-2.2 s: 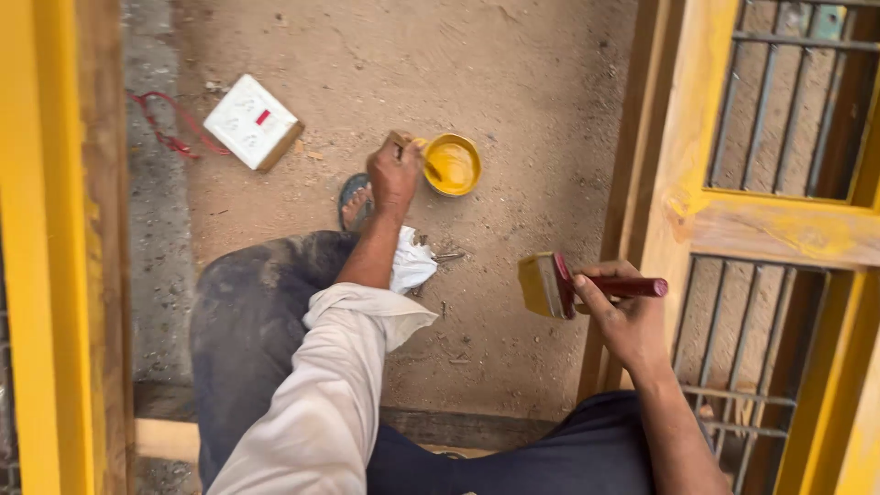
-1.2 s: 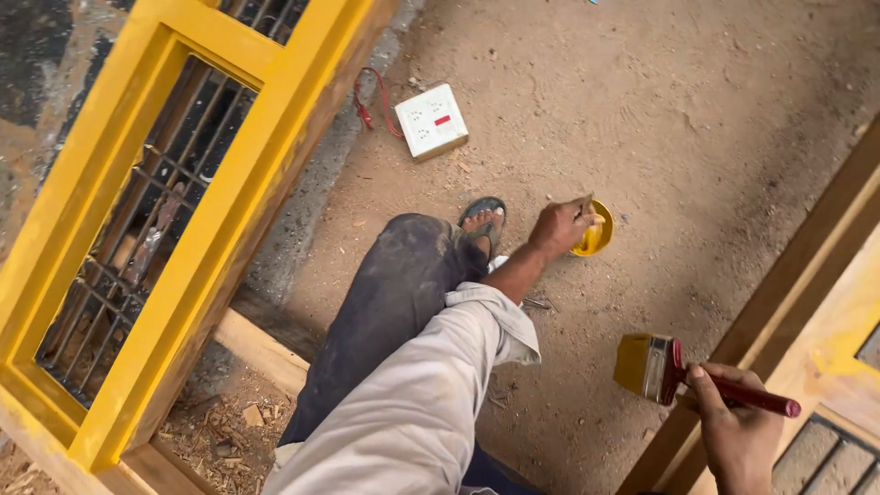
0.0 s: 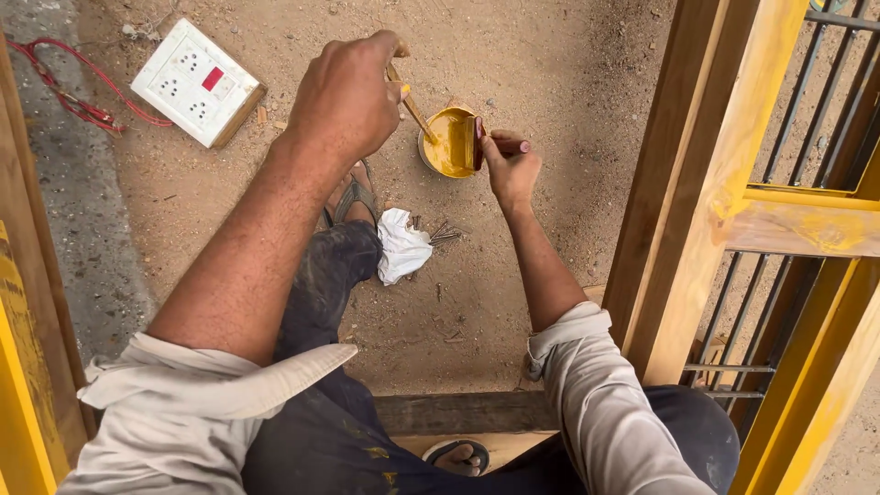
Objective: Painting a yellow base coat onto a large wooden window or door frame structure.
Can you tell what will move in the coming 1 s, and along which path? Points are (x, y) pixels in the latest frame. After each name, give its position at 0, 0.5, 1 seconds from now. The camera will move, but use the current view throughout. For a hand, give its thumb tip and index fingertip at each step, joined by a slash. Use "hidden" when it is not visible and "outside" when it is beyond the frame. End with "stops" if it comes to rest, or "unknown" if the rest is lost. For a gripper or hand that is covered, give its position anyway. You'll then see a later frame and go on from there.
red-handled paintbrush: (481, 143) (531, 170) (570, 158)
left hand: (397, 96)/(393, 49) (406, 87)/(393, 35) (274, 62)/(255, 45)
right hand: (484, 142)/(489, 136) (537, 165)/(540, 163) (621, 185)/(603, 177)

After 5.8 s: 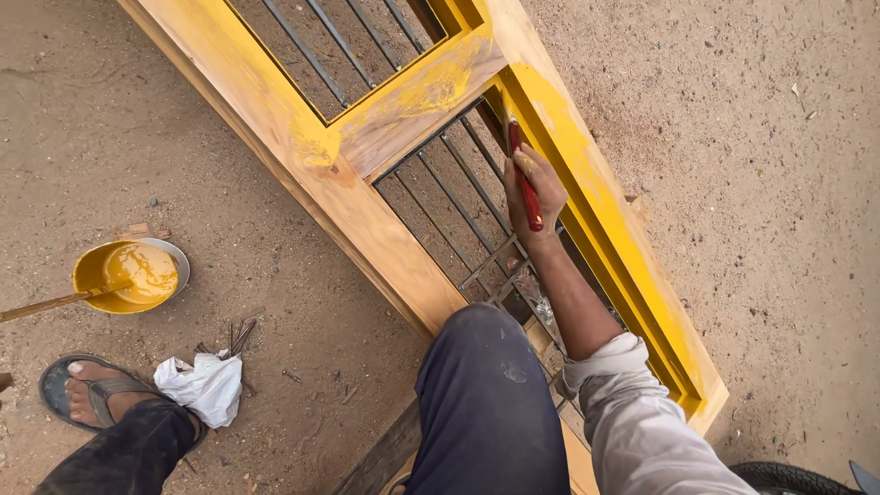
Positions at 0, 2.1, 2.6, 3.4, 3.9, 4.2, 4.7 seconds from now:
red-handled paintbrush: (517, 151) (684, 393) (538, 158) (530, 119) (529, 141) (522, 110) (521, 115)
right hand: (505, 152)/(514, 147) (671, 379)/(678, 379) (533, 169)/(538, 160) (528, 125)/(524, 118) (531, 143)/(528, 135) (527, 110)/(525, 103) (526, 117)/(524, 111)

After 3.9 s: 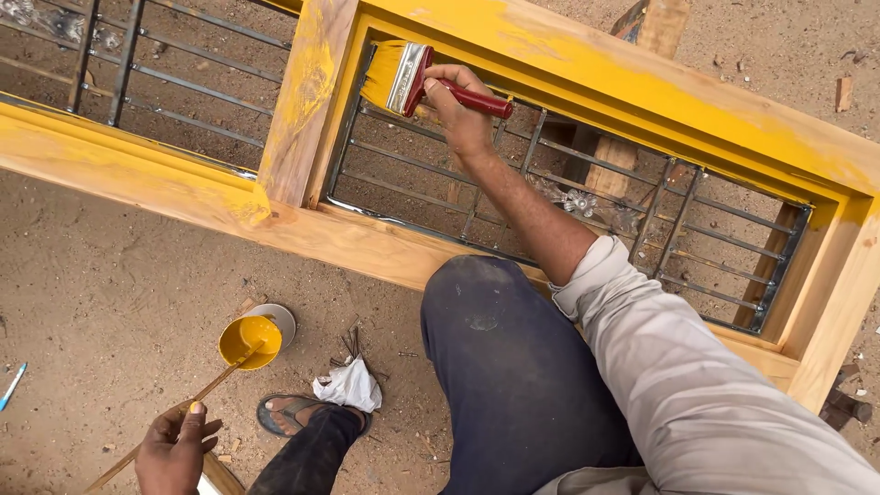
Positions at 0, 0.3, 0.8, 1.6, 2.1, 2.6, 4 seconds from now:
red-handled paintbrush: (428, 84) (407, 53) (408, 59) (384, 117) (432, 67) (364, 174) (489, 131)
right hand: (428, 86)/(425, 77) (410, 50)/(407, 42) (413, 59)/(410, 52) (389, 125)/(385, 117) (435, 72)/(429, 63) (371, 173)/(362, 166) (483, 155)/(482, 146)

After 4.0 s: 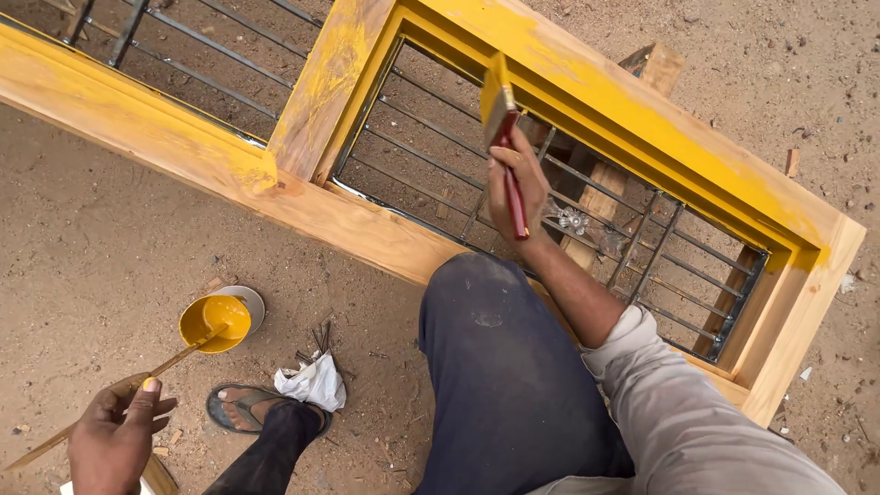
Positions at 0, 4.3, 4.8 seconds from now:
red-handled paintbrush: (506, 138) (703, 240) (719, 250)
right hand: (496, 161)/(498, 151) (747, 222)/(742, 220) (758, 227)/(759, 230)

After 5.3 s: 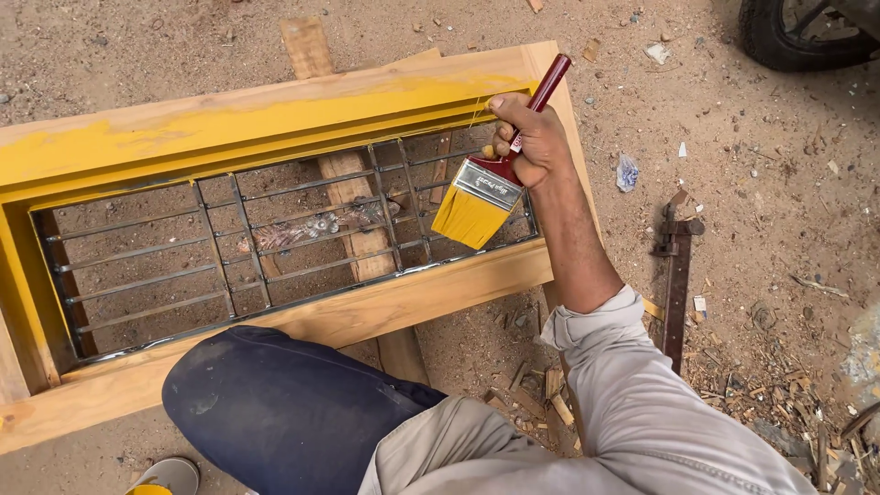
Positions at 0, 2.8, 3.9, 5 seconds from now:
red-handled paintbrush: (505, 162) (108, 219) (77, 212) outside
left hand: (133, 459)/(122, 452) outside outside outside
right hand: (495, 102)/(496, 107) (120, 246)/(117, 233) (75, 209)/(67, 200) outside

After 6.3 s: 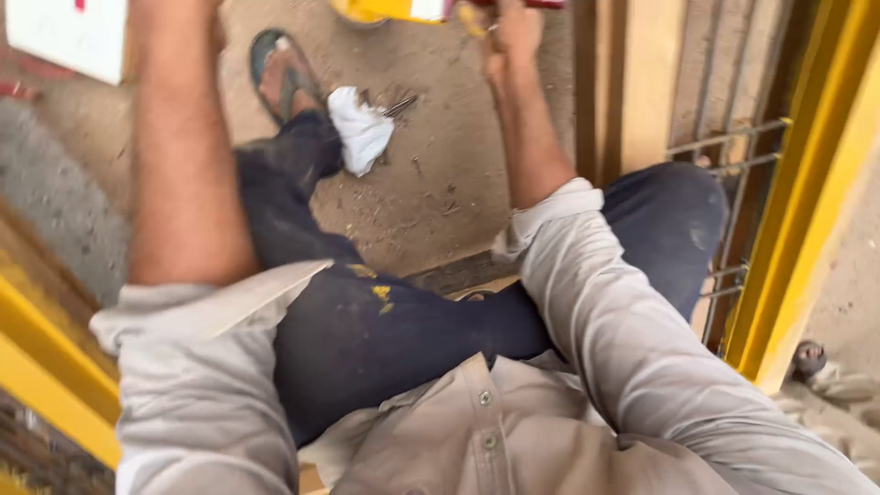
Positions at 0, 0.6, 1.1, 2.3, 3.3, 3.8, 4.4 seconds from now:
red-handled paintbrush: (443, 5) outside (767, 60) (814, 17) (842, 16) (778, 60) (779, 29)
left hand: outside outside (213, 84)/(182, 66) (258, 94)/(236, 79) (238, 105)/(216, 90) (247, 91)/(218, 76) (254, 92)/(230, 70)
right hand: outside outside (802, 54)/(788, 58) outside/(815, 19) outside/(848, 27) (772, 72)/(786, 62) (760, 33)/(770, 28)

